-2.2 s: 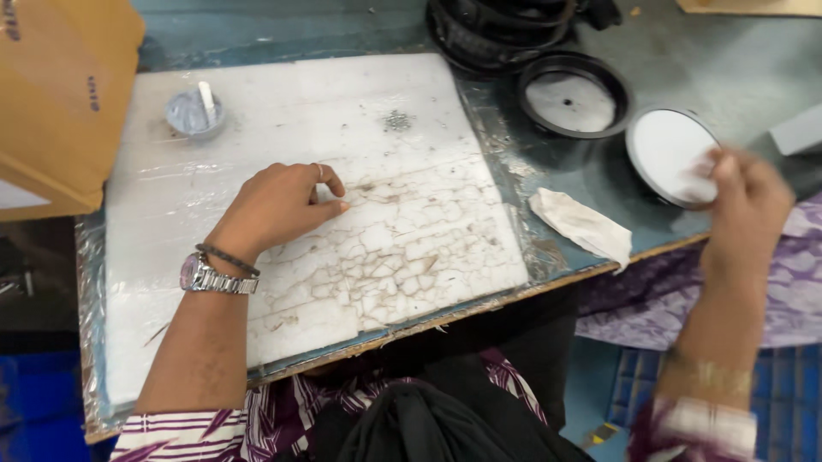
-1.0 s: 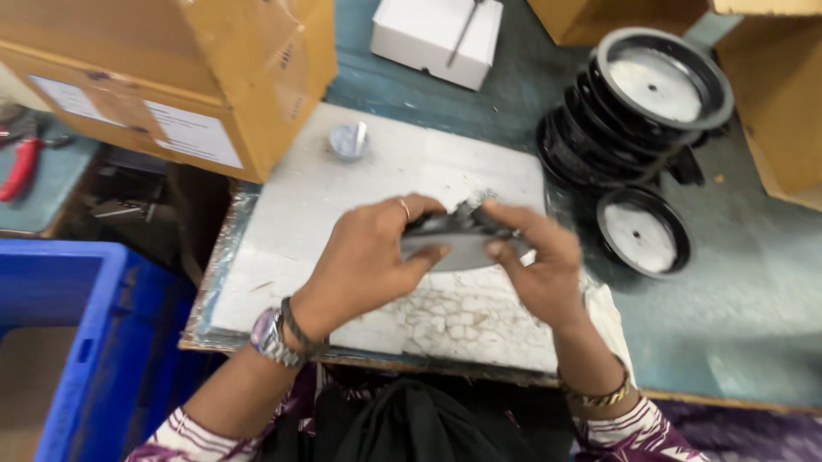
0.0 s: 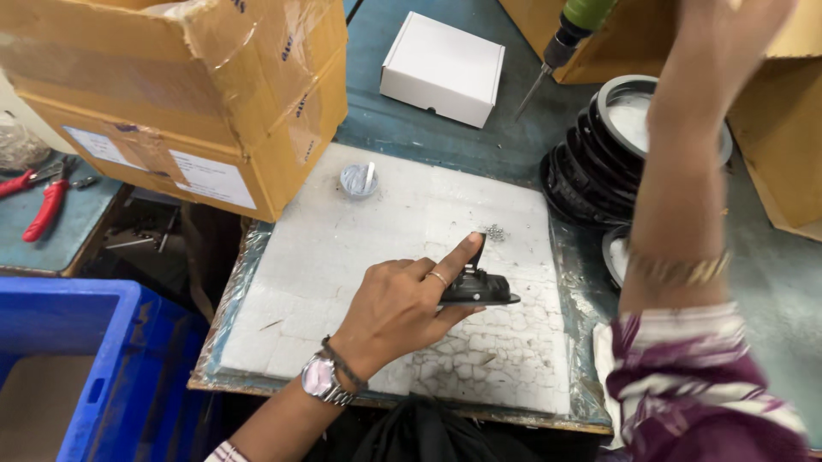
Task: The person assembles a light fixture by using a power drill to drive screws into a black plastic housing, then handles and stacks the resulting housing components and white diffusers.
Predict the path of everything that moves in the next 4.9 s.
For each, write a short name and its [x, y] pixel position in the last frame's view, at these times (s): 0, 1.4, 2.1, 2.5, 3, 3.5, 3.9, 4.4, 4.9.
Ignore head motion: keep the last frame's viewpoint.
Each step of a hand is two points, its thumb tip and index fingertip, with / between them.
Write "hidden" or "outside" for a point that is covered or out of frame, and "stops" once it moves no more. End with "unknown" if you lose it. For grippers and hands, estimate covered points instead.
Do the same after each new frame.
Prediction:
round black light fixture with white diffuser: [460, 290] [463, 286] [461, 286] [461, 280] [467, 281] [470, 281] [442, 268] [466, 261] [457, 297]
green electric screwdriver: [578, 19] [690, 270] [690, 275] [673, 273] [686, 124] [650, 48] [650, 48] [643, 56] [636, 62]
left hand: [478, 312]/[475, 228] [487, 305]/[484, 230] [486, 305]/[489, 232] [484, 300]/[484, 226] [485, 302]/[487, 231] [481, 302]/[491, 237] [449, 286]/[429, 228] [448, 275]/[441, 209] [485, 323]/[489, 234]
right hand: [629, 15]/[631, 41] outside/[806, 259] [782, 276]/[779, 295] [801, 310]/outside [792, 102]/[705, 75] [555, 161]/[545, 198] [535, 193]/[520, 204] [481, 269]/[498, 233] [482, 239]/[481, 266]

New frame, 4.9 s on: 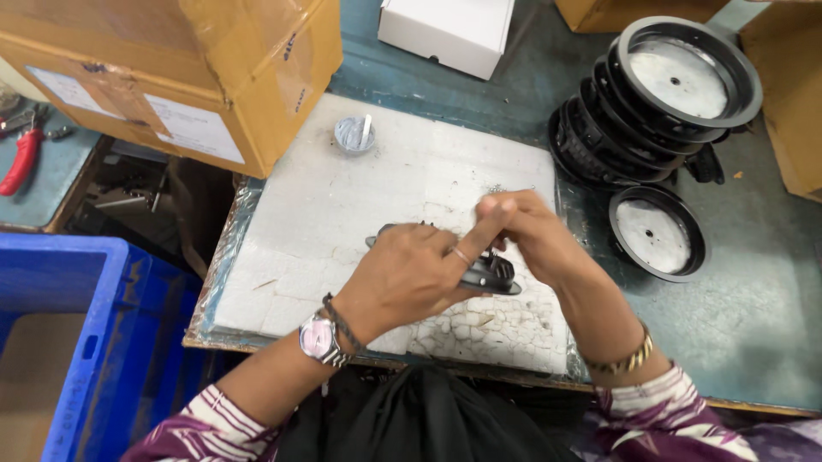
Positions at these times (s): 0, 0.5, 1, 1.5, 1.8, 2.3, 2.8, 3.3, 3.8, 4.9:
round black light fixture with white diffuser: [456, 267] [455, 247] [462, 253] [467, 256] [466, 253] [466, 254] [469, 256] [426, 225] [432, 251] [439, 262]
green electric screwdriver: [660, 14] [652, 22] [728, 199] [701, 252] [684, 255] [713, 89] [615, 17] stops
left hand: [485, 293]/[492, 201] [478, 272]/[471, 184] [492, 274]/[491, 191] [496, 280]/[499, 199] [496, 276]/[496, 196] [492, 277]/[496, 198] [487, 283]/[496, 208] [444, 250]/[418, 208] [444, 301]/[433, 243] [442, 302]/[421, 252]
right hand: [484, 207]/[482, 235] outside/[679, 0] outside outside outside outside/[740, 49] [543, 141]/[538, 174] [569, 189]/[548, 207] [539, 259]/[513, 246] [486, 285]/[505, 262]

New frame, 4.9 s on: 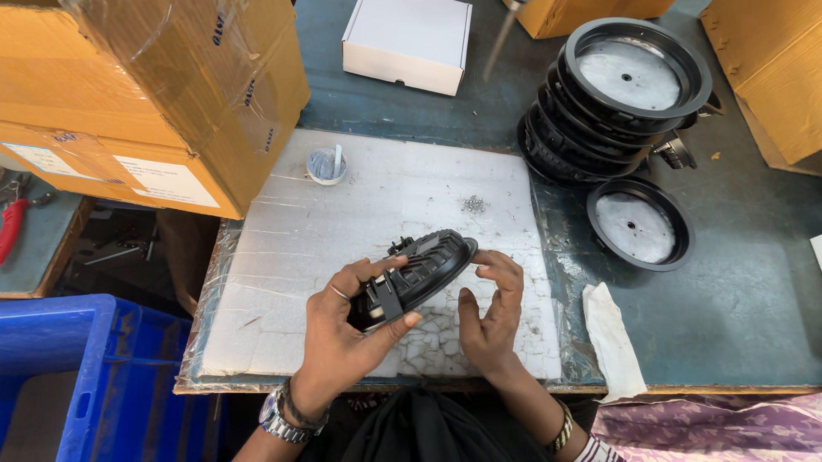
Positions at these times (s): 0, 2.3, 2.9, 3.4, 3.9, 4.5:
round black light fixture with white diffuser: hidden [751, 278] [751, 278] [729, 261] [746, 278] [543, 309]
black round housing with silver interior: hidden [400, 292] [657, 218] [607, 219] stops
left hand: [418, 318]/[392, 271] [347, 277]/[344, 247] unknown
right hand: [467, 292]/[480, 268] [404, 258]/[388, 198] [706, 267]/[727, 250] [747, 276]/[762, 280] [770, 288]/[772, 293] [657, 320]/[667, 316]

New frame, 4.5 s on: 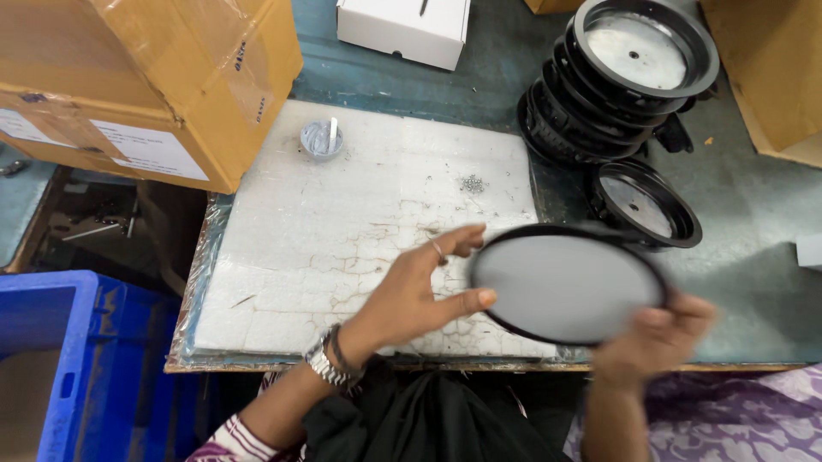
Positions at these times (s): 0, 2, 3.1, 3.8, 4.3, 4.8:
round black light fixture with white diffuser: [569, 286] [410, 238] [386, 243] [414, 239] [416, 227] [406, 229]
green electric screwdriver: hidden [676, 55] [677, 230] [697, 62] [654, 33] outside
left hand: [486, 298]/[478, 240] [438, 250]/[416, 164] [460, 268]/[452, 188] [446, 260]/[443, 189] [433, 256]/[414, 188] [412, 251]/[379, 182]
right hand: [663, 307]/[672, 304] outside [784, 263]/[767, 250] outside [600, 104]/[557, 128] [517, 146]/[494, 171]

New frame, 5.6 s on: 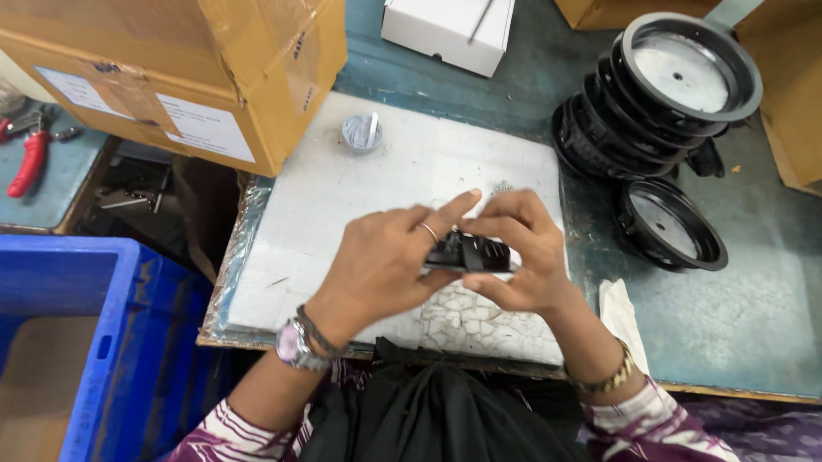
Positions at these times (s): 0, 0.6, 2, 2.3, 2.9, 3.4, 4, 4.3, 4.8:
round black light fixture with white diffuser: [460, 254] [472, 257] [464, 260] [461, 259] [466, 256] [472, 254] [466, 246] [438, 244] [431, 262]
green electric screwdriver: outside outside [738, 243] [750, 250] [722, 256] [763, 84] outside stops
left hand: [461, 273]/[479, 188] [491, 288]/[496, 195] [490, 285]/[492, 201] [491, 284]/[495, 201] [492, 283]/[497, 200] [493, 279]/[499, 200] [484, 273]/[481, 189] [448, 269]/[421, 203] [462, 318]/[448, 247]
right hand: [460, 279]/[472, 223] [596, 164]/[580, 187] outside/[808, 241] outside outside outside/[805, 13] [565, 129]/[557, 171] [589, 150]/[566, 172] [561, 212]/[537, 219]

